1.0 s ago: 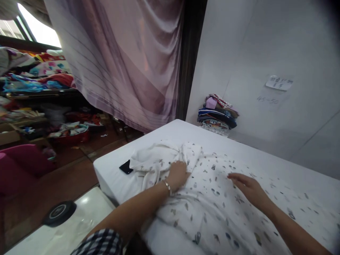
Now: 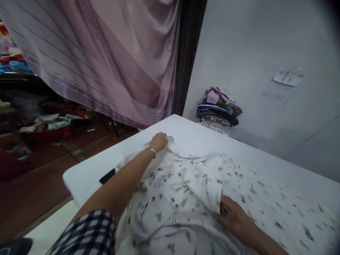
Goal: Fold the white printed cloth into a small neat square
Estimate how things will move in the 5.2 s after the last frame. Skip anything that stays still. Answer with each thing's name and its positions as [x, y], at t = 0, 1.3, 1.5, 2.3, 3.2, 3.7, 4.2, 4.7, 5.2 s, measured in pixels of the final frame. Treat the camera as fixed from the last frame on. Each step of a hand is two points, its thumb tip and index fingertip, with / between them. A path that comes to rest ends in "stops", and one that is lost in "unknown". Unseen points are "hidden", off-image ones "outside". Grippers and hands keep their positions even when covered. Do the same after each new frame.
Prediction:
white printed cloth: [212, 195] outside outside outside outside outside outside outside outside
left hand: [166, 140]/[166, 140] [206, 222]/[206, 217] [225, 245]/[223, 237] outside outside [132, 217]/[136, 203] [150, 195]/[135, 194] [110, 216]/[126, 197] [111, 252]/[136, 213]
right hand: [216, 210]/[215, 208] outside outside outside outside [323, 253]/[309, 236] [315, 93]/[318, 102] [304, 114]/[304, 118] [290, 131]/[291, 134]

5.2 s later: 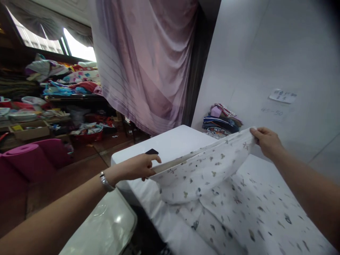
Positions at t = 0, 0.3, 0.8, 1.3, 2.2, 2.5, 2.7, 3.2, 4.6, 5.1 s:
white printed cloth: [234, 191] [240, 203] [242, 206] [237, 203] [235, 204] [235, 207] [235, 211] [253, 225] [223, 214] [224, 212]
left hand: [152, 174]/[161, 167] [162, 191]/[174, 181] [166, 191]/[167, 197] [160, 167]/[157, 169] [154, 160]/[154, 158] unknown
right hand: [248, 129]/[252, 132] [248, 135]/[252, 139] [248, 140]/[252, 144] [249, 142]/[252, 147] [243, 141]/[245, 145] [235, 142]/[236, 145] [237, 144]/[239, 148] [215, 158]/[216, 160] [233, 171]/[228, 169] [231, 172]/[226, 168]

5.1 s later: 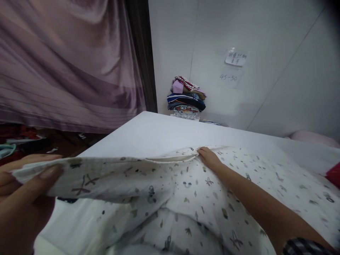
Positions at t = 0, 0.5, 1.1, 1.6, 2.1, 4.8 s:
white printed cloth: [199, 198] [202, 192] [250, 198] [273, 189] [220, 186] [210, 189]
right hand: [200, 155]/[196, 152] [226, 140]/[221, 138] [297, 118]/[286, 113] [297, 139]/[283, 136] [234, 212]/[229, 218] [254, 191]/[253, 193]

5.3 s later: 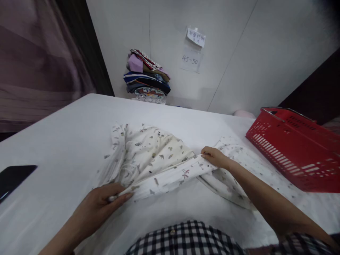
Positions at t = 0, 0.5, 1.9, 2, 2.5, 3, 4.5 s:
white printed cloth: [173, 163] [172, 164] [169, 165] [169, 166] [168, 165] [168, 165] [180, 163]
left hand: [128, 195]/[125, 200] [129, 195]/[124, 199] [128, 198]/[125, 203] [128, 198]/[124, 204] [128, 198]/[125, 203] [128, 198]/[124, 203] [136, 157]/[130, 159]
right hand: [203, 155]/[202, 156] [205, 153]/[203, 156] [196, 172]/[196, 170] [196, 168]/[197, 168] [192, 163]/[194, 163] [193, 163]/[193, 160] [218, 148]/[222, 153]

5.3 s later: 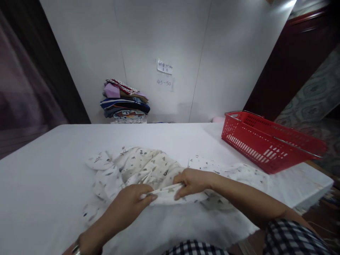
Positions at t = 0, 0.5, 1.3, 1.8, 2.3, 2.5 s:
white printed cloth: [167, 181] [162, 187] [173, 195] [170, 196] stops
right hand: [177, 202]/[176, 193] [203, 174]/[206, 173] [177, 181]/[178, 182] [183, 175]/[184, 179] [177, 176]/[176, 180] [179, 177]/[176, 181]

